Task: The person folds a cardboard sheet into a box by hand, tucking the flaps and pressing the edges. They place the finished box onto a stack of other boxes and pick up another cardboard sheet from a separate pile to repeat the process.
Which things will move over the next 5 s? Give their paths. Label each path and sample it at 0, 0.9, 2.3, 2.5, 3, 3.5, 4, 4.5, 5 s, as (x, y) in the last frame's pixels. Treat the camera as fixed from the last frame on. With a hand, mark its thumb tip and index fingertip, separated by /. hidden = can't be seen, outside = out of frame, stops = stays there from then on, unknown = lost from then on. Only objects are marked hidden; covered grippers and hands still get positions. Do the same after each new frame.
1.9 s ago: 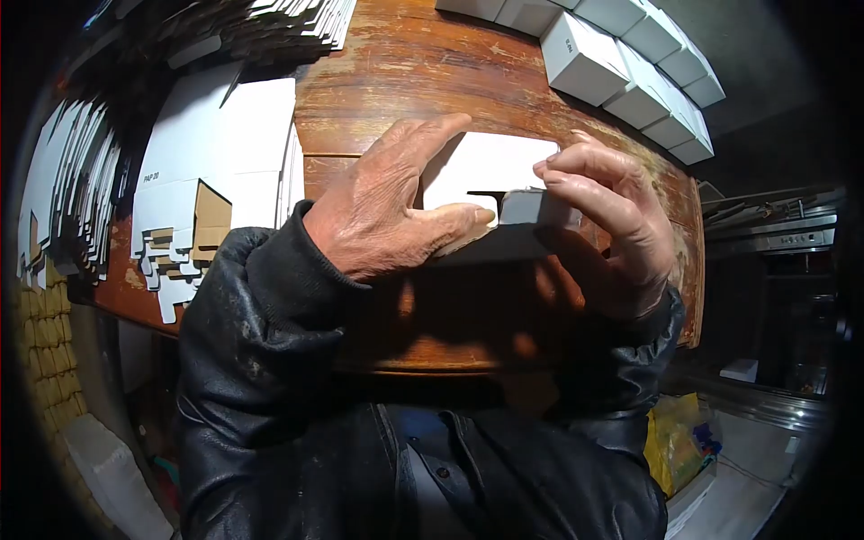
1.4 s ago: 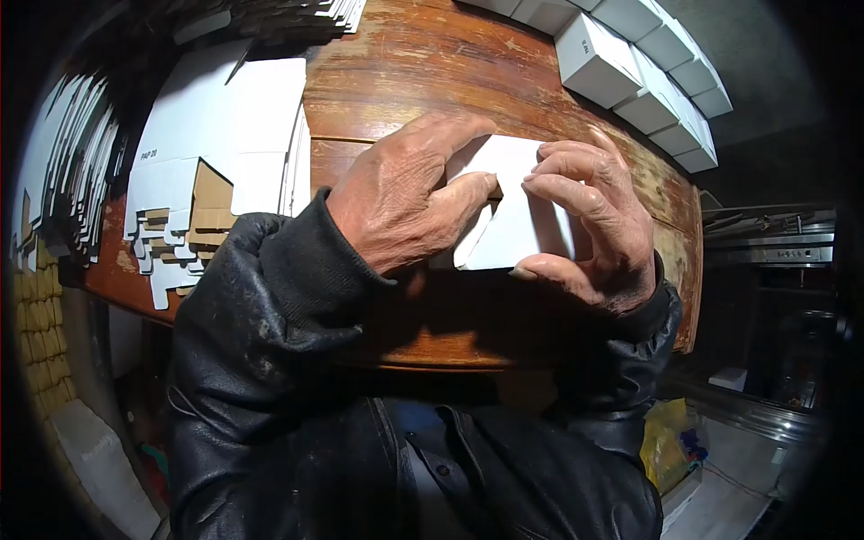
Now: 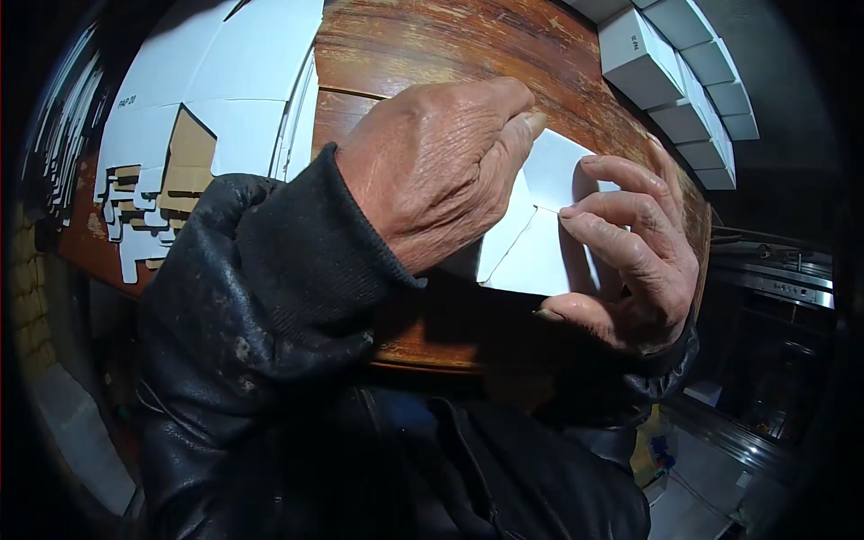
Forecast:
white cardboard box: (537, 219) (537, 218) (571, 45) (576, 21) (589, 16) stops
white cardboard box: (209, 89) (209, 89) (209, 89) (209, 89) (209, 89) (209, 89) (209, 89) (205, 88) (192, 69)
left hand: (532, 135)/(518, 127) (562, 205)/(527, 74) (556, 145)/(508, 44) (556, 163)/(527, 62) (554, 175)/(539, 91) (510, 205)/(523, 129) (407, 210)/(407, 138) (356, 200)/(356, 142) (314, 202)/(317, 150)
right hand: (537, 325)/(569, 217) (612, 298)/(647, 149) (565, 80)/(634, 70) (575, 43)/(628, 53) (599, 39)/(636, 31) (326, 52)/outside (224, 137)/(251, 19) (209, 123)/(200, 45) (200, 104)/(152, 46)

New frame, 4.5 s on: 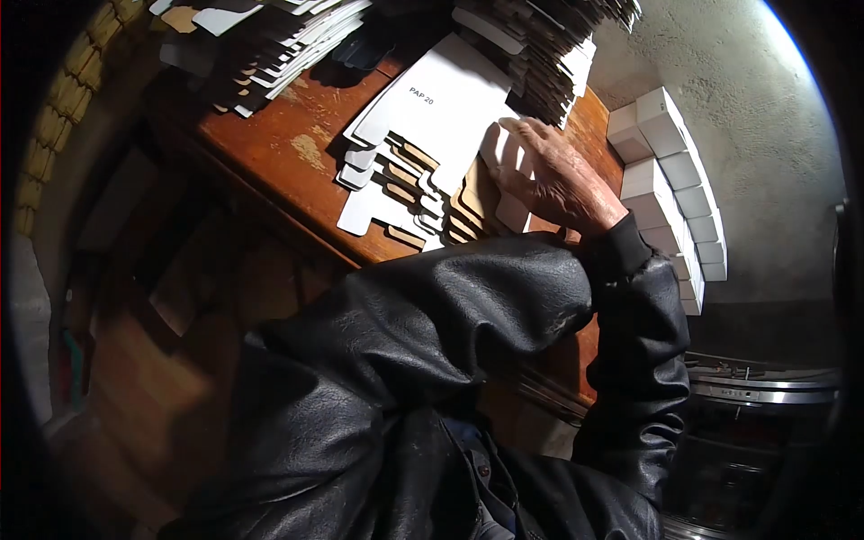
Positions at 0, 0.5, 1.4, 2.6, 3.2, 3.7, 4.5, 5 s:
white cardboard box: (459, 132) (488, 125) (679, 218) (662, 247) (652, 287) (642, 277) (642, 285) (640, 286)
left hand: (526, 265)/(531, 230) (504, 255)/(508, 223) (589, 232)/(597, 214) (672, 287)/(677, 206) (680, 292)/(681, 236) (675, 257)/(664, 216) (671, 276)/(660, 230) (673, 272)/(665, 231)
right hand: (501, 177)/(509, 119) (528, 172)/(528, 112) (693, 264)/(709, 251) (702, 309)/(695, 262) (668, 299)/(685, 275) (686, 311)/(679, 275) (691, 296)/(685, 276) (688, 291)/(684, 278)

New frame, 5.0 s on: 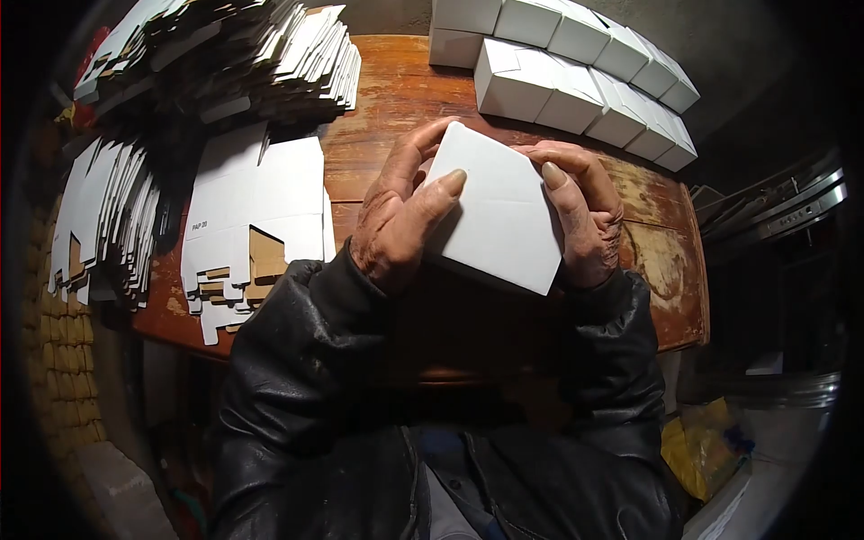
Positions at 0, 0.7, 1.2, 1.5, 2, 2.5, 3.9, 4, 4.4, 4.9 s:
white cardboard box: (493, 212) (478, 207) (465, 240) (473, 241) (490, 231) (517, 211) (496, 216) stops
left hand: (459, 180)/(451, 124) (428, 153)/(434, 115) (387, 126)/(406, 122) (453, 158)/(425, 151) (487, 210)/(436, 119) (488, 234)/(468, 150) (448, 177)/(465, 143) (441, 180)/(463, 146) (431, 176)/(458, 151) (473, 199)/(467, 145)
right hand: (553, 171)/(533, 158) (521, 189)/(532, 135) (510, 272)/(512, 190) (527, 228)/(542, 175) (545, 223)/(568, 142) (546, 257)/(545, 201) (548, 261)/(552, 228) (547, 260)/(553, 230) (566, 231)/(562, 201) (555, 243)/(554, 180)

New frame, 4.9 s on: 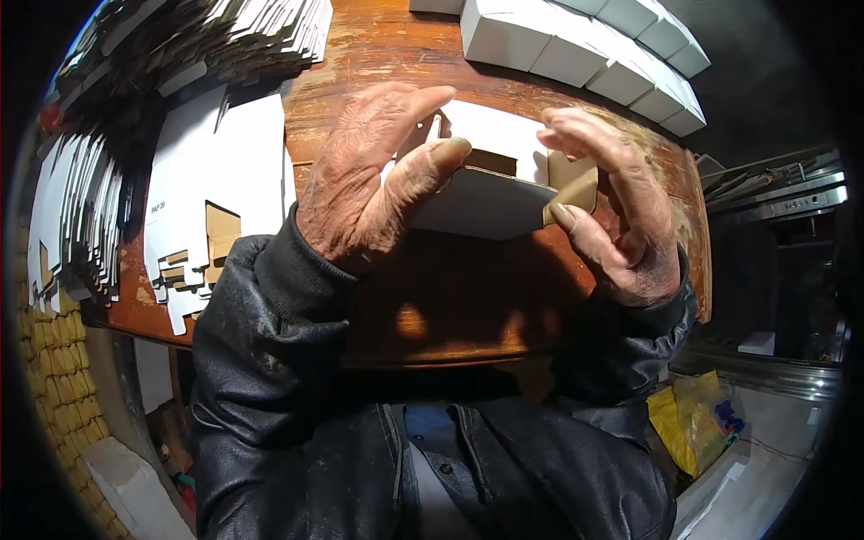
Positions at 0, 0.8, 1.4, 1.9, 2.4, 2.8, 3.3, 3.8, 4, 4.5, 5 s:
white cardboard box: (486, 173) (487, 172) (470, 172) (463, 177) (469, 184) (467, 187) (459, 189) (457, 186) (455, 186) (442, 195) (443, 196)
left hand: (450, 153)/(446, 87) (444, 153)/(457, 110) (446, 172)/(412, 93) (443, 182)/(429, 105) (431, 164)/(444, 111) (424, 161)/(458, 127) (420, 166)/(439, 162) (427, 174)/(437, 161) (432, 177)/(440, 161) (430, 126)/(437, 120) (434, 120)/(429, 129)
right hand: (559, 211)/(561, 131) (559, 216)/(572, 135) (542, 228)/(537, 160) (513, 203)/(513, 139) (474, 250)/(482, 153) (474, 251)/(482, 157) (469, 257)/(479, 169) (466, 257)/(484, 188) (466, 258)/(484, 192) (462, 261)/(476, 198) (461, 264)/(477, 205)

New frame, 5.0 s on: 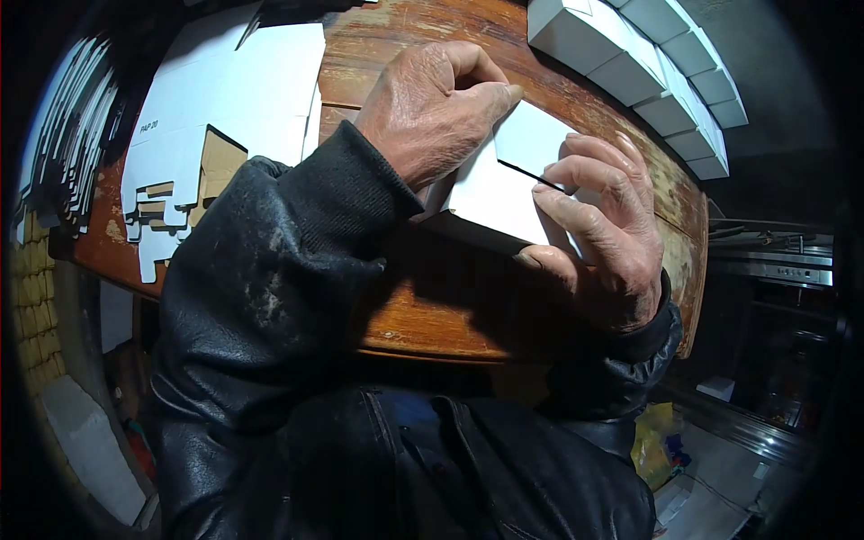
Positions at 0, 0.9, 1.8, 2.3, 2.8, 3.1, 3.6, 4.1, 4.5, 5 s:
white cardboard box: (509, 182) (509, 175) (538, 67) (492, 18) (487, 5) outside outside outside stops
white cardboard box: (225, 111) (225, 111) (225, 111) (225, 111) (225, 111) (225, 111) (225, 111) (225, 111) (226, 107) (336, 31)
left hand: (519, 97)/(502, 104) (540, 114)/(492, 52) (471, 18)/outside (506, 49)/outside (515, 59)/(443, 5) (520, 62)/(452, 11) (542, 76)/outside (583, 214)/(618, 64) (590, 229)/(645, 85) (566, 271)/(681, 196)
right hand: (516, 262)/(548, 202) (514, 262)/(577, 127) (566, 90)/(623, 40) (487, 56)/(536, 6) (521, 18)/outside outside outside (232, 152)/(243, 62) (265, 119)/(240, 75) (379, 71)/(376, 17)

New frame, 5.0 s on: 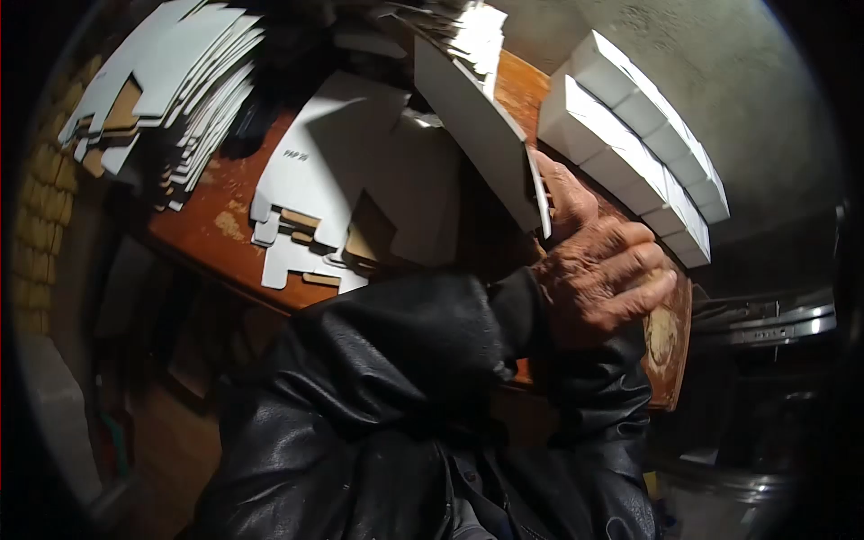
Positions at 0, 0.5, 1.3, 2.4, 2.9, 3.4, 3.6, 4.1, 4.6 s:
white cardboard box: (483, 142) (573, 179) (571, 195) (552, 242) (564, 271) (581, 294) (624, 275) (615, 261) (609, 259)
left hand: (626, 305)/(667, 274) (638, 254)/(635, 192) (578, 133)/(554, 124) (587, 163)/(576, 137) (628, 209)/(625, 150) (630, 244)/(652, 194) (638, 227)/(649, 175) (610, 313)/(642, 237) (618, 290)/(611, 254)
right hand: (523, 189)/(528, 153) (611, 243)/(623, 219) (625, 239)/(632, 221) (624, 294)/(635, 252) (645, 270)/(593, 215) (680, 258)/(633, 198) (711, 263)/(712, 226) (695, 282)/(715, 251) (695, 288)/(701, 246)

